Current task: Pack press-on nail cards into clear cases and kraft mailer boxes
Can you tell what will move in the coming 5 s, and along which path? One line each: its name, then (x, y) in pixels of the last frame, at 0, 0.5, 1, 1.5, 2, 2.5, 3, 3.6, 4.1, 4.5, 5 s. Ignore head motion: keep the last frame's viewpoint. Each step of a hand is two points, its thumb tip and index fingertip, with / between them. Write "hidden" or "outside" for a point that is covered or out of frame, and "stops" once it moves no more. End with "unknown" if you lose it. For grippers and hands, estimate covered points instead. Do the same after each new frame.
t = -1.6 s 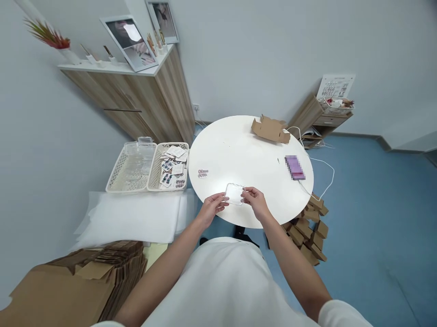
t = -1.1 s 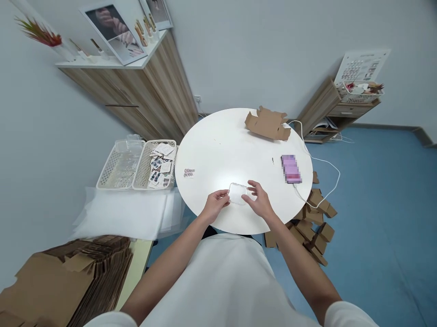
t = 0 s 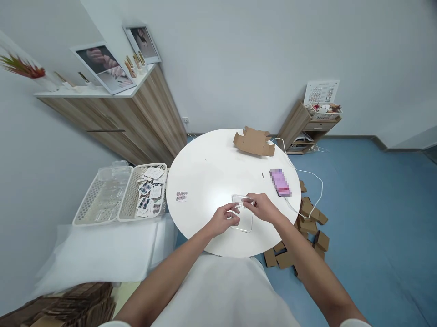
clear hinged plastic case: (242, 213) (240, 204) (237, 208) (239, 207) (239, 199) stops
card of purple press-on nails: (182, 196) (182, 196) (182, 196) (182, 196) (182, 196) (182, 196) (182, 196) (183, 198) (192, 202) (232, 208) (239, 205)
left hand: (240, 220)/(241, 205) (234, 213)/(234, 210) (233, 213)/(232, 210) (232, 218)/(230, 211) (234, 217)/(234, 208) (222, 216)/(221, 207) (177, 204)/(177, 189) (177, 204)/(181, 192) (187, 210)/(188, 193) (227, 215)/(230, 199) (235, 213)/(237, 199)
right hand: (245, 205)/(243, 206) (244, 196)/(243, 193) (246, 220)/(245, 209) (246, 223)/(247, 211) (247, 215)/(243, 210) (250, 212)/(251, 206) (190, 205)/(192, 192) (187, 204)/(187, 193) (197, 209)/(196, 195) (236, 215)/(237, 200) (243, 213)/(243, 199)

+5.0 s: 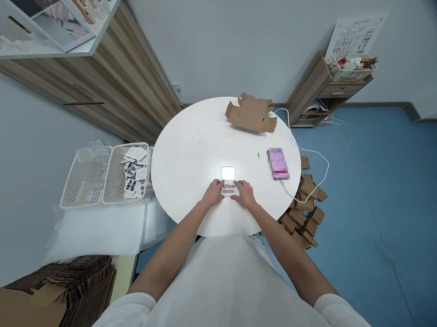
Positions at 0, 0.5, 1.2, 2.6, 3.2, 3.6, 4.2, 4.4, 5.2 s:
clear hinged plastic case: (228, 180) (228, 182) (226, 190) (207, 213) (220, 210) (222, 207) (185, 194) (173, 186) (165, 172)
card of purple press-on nails: (229, 189) (227, 189) (226, 196) (205, 216) (219, 213) (222, 208) (183, 194) (172, 186) hidden
left hand: (224, 197)/(227, 183) (221, 195)/(218, 183) (219, 201)/(219, 194) (199, 221)/(200, 209) (215, 217)/(212, 204) (217, 217)/(214, 203) (183, 203)/(180, 191) (173, 196)/(170, 185) (166, 182)/(162, 173)
right hand: (232, 197)/(234, 183) (234, 197)/(236, 182) (232, 199)/(234, 189) (217, 215)/(220, 205) (226, 217)/(231, 211) (229, 214)/(233, 206) (191, 203)/(196, 190) (180, 194)/(184, 183) (171, 182)/(178, 170)

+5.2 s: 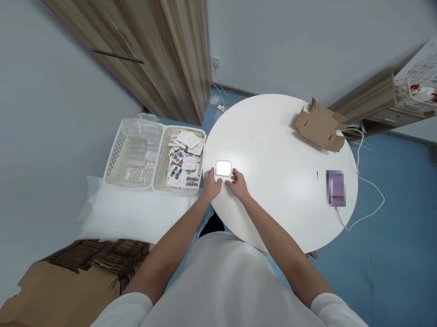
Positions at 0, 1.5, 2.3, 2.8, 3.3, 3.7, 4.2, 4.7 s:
white foam wrapping sheet: (135, 213) (133, 214) (140, 219) (158, 216) (182, 227) (249, 211) (284, 202) (275, 197)
left hand: (220, 179)/(215, 168) (175, 240)/(174, 227) (161, 246)/(143, 243) (184, 251)/(166, 233) unknown
right hand: (228, 182)/(233, 169) (177, 209)/(178, 206) (165, 209)/(167, 206) (163, 213)/(166, 210) (197, 225)/(196, 215) (293, 243)/(283, 230) (316, 224)/(317, 211) (294, 220)/(300, 207)

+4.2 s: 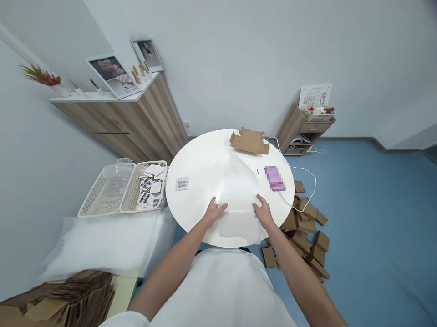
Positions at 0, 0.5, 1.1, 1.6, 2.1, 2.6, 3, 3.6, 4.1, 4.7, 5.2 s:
clear hinged plastic case: (182, 183) (182, 183) (182, 183) (182, 183) (203, 192) (237, 207) (233, 213) (233, 213) (233, 213) hidden hidden
card of purple press-on nails: (182, 183) (182, 183) (182, 183) (182, 183) (203, 192) (237, 207) (233, 213) (233, 213) (233, 213) hidden hidden
white foam wrapping sheet: (236, 200) (233, 201) (231, 198) (231, 203) (231, 203) (231, 203) (231, 203) (230, 206) (229, 205) (230, 204) (227, 210)
left hand: (225, 203)/(214, 197) (223, 222)/(222, 208) (219, 215)/(215, 203) (177, 192)/(172, 187) (191, 198)/(192, 190) (226, 213)/(229, 203) (228, 224)/(227, 213) (215, 228)/(219, 229) (212, 214)/(213, 205) (224, 226)/(227, 217) (220, 232)/(224, 227)
right hand: (253, 204)/(257, 196) (244, 211)/(247, 199) (235, 200)/(237, 191) (188, 190)/(191, 183) (202, 196)/(202, 190) (244, 211)/(239, 207) (240, 227)/(238, 221) (237, 235)/(237, 229) (242, 217)/(242, 219) (231, 226)/(231, 216) (229, 233)/(228, 227)

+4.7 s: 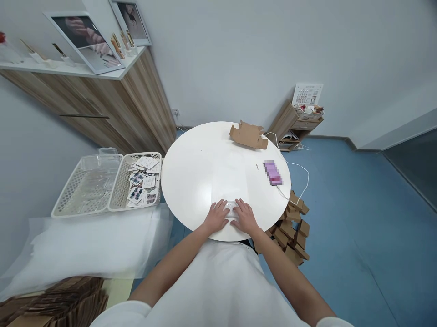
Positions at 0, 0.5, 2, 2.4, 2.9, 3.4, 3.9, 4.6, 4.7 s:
left hand: (227, 221)/(230, 212) (225, 227)/(228, 222) (220, 208)/(219, 207) (215, 208)/(213, 198) (227, 224)/(228, 215) (213, 208)/(212, 201) (223, 221)/(231, 208) (216, 208)/(204, 203) (216, 206)/(209, 201)
right hand: (234, 221)/(234, 211) (234, 228)/(232, 222) (237, 208)/(236, 208) (247, 211)/(247, 202) (236, 225)/(234, 217) (243, 203)/(248, 195) (240, 206)/(244, 202) (230, 211)/(234, 203) (229, 211)/(233, 204)

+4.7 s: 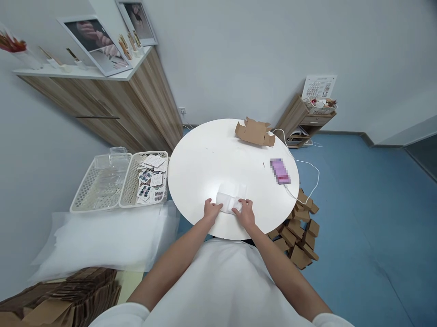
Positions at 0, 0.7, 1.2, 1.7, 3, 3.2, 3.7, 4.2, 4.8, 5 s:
white foam wrapping sheet: (230, 200) (236, 197) (235, 196) (235, 198) (234, 203) (234, 203) (228, 199) (184, 172) (182, 170) (181, 169)
left hand: (221, 205)/(213, 199) (236, 207)/(238, 209) (233, 212)/(234, 202) (232, 216)/(237, 203) (228, 203)/(224, 203) (228, 204)/(223, 206) (222, 203)/(220, 202) (184, 183)/(180, 176) (184, 182)/(177, 173) (184, 182)/(176, 173)
right hand: (234, 210)/(238, 202) (237, 211)/(237, 202) (239, 211)/(238, 202) (239, 217)/(235, 202) (244, 209)/(240, 205) (243, 208)/(240, 204) (234, 200)/(235, 199) (190, 176)/(190, 173) (187, 175)/(187, 169) (187, 177)/(189, 169)

